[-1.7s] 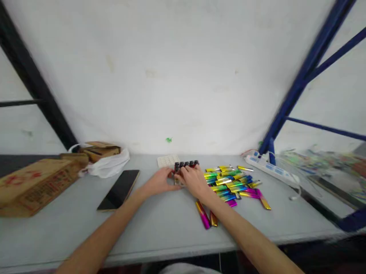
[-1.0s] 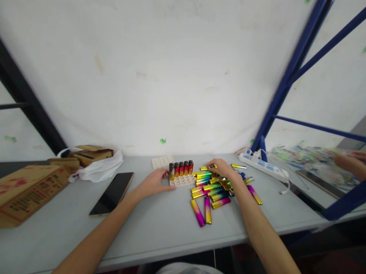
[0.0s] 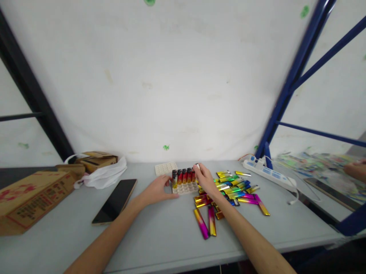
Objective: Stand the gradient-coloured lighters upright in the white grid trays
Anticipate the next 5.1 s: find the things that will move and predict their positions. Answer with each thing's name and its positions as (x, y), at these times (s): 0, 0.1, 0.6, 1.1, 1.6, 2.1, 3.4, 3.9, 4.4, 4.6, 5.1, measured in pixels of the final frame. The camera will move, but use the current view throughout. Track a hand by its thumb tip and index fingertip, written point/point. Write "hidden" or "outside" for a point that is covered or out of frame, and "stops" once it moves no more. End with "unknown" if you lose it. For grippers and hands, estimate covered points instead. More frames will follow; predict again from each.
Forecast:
gold-silver gradient lighter: (198, 168) (198, 169) (193, 177) (186, 183) (180, 180) stops
gold-silver gradient lighter: (224, 175) (224, 175) (224, 175) (224, 175) (224, 175) (224, 175) (200, 170) (192, 179) (191, 179) stops
right hand: (195, 166)/(195, 173) (195, 167)/(198, 176) (190, 174)/(194, 183) (183, 177)/(187, 183) (180, 181)/(184, 183) (230, 172)/(227, 171) (198, 164)/(194, 166) (189, 176)/(195, 186) (187, 176)/(195, 186) (190, 177)/(196, 186) (188, 178)/(190, 184)

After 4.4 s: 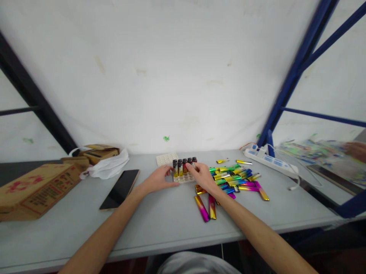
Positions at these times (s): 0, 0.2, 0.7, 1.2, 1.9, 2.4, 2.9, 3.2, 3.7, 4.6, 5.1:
gold-silver gradient lighter: (222, 161) (222, 161) (222, 161) (222, 161) (222, 161) (220, 152) (200, 156) (198, 160) (196, 164) (190, 168) (190, 167)
right hand: (187, 165)/(195, 174) (190, 166)/(196, 174) (188, 167)/(191, 173) (187, 168)/(189, 171) (218, 154)/(215, 153) (219, 154)/(220, 154) (198, 150)/(195, 154) (195, 156)/(199, 166) (193, 161)/(198, 170) (190, 169)/(193, 170) (219, 151)/(219, 155)

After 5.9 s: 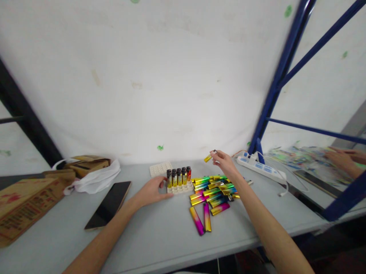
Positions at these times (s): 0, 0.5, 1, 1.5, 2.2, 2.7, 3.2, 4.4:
gold-silver gradient lighter: (210, 156) (195, 170) (195, 173) (195, 170) (190, 177) stops
right hand: (212, 154)/(212, 155) (195, 163)/(192, 166) (192, 167)/(196, 177) (193, 167)/(194, 174) (189, 176)/(192, 178) (205, 169)/(204, 166) (208, 173)/(207, 172) (203, 162)/(203, 165)

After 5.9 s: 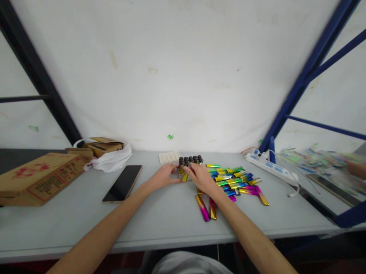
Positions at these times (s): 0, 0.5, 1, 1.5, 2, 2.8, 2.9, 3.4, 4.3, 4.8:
gold-silver gradient lighter: hidden hidden hidden (231, 173) (225, 161) (200, 164) (200, 165) (194, 168) (186, 169) (186, 168)
left hand: (184, 181)/(179, 174) (184, 182)/(177, 175) (183, 181)/(178, 173) (182, 180)/(179, 171) (182, 180)/(179, 170) (183, 157)/(186, 162) stops
right hand: (185, 168)/(188, 174) (183, 170)/(185, 172) (189, 168)/(192, 172) (226, 177)/(225, 177) (224, 153)/(222, 153) (198, 163)/(202, 170) (198, 163)/(201, 170) (193, 164)/(196, 170) (185, 170)/(190, 171) (227, 165)/(225, 164)

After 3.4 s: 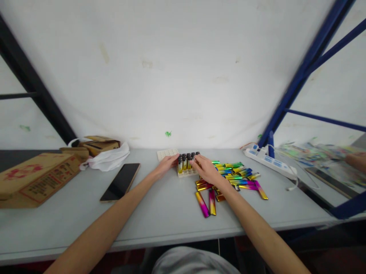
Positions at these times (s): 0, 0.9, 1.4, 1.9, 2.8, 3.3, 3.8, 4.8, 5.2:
gold-silver gradient lighter: (193, 164) (185, 166) stops
gold-silver gradient lighter: hidden hidden hidden hidden hidden hidden (232, 180) (231, 162) (205, 152)
right hand: (191, 161)/(195, 167) (184, 167)/(189, 168) (226, 161)/(224, 160) (235, 164)/(231, 162) (237, 171)/(234, 168) (236, 180)/(235, 179) (236, 184)/(237, 184) (234, 160)/(232, 161) (201, 145)/(201, 153)

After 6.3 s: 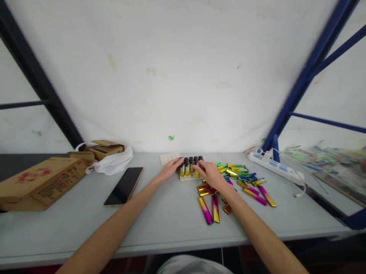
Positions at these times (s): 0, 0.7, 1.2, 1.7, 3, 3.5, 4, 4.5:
gold-silver gradient lighter: hidden hidden (235, 166) (238, 165) (207, 167) (201, 171) (198, 168) (197, 167)
right hand: (194, 166)/(199, 171) (193, 171)/(197, 171) (240, 165)/(238, 164) (242, 168)/(241, 167) (202, 165)/(207, 173) (199, 166)/(204, 172) (199, 168)/(201, 171) (220, 154)/(219, 159)

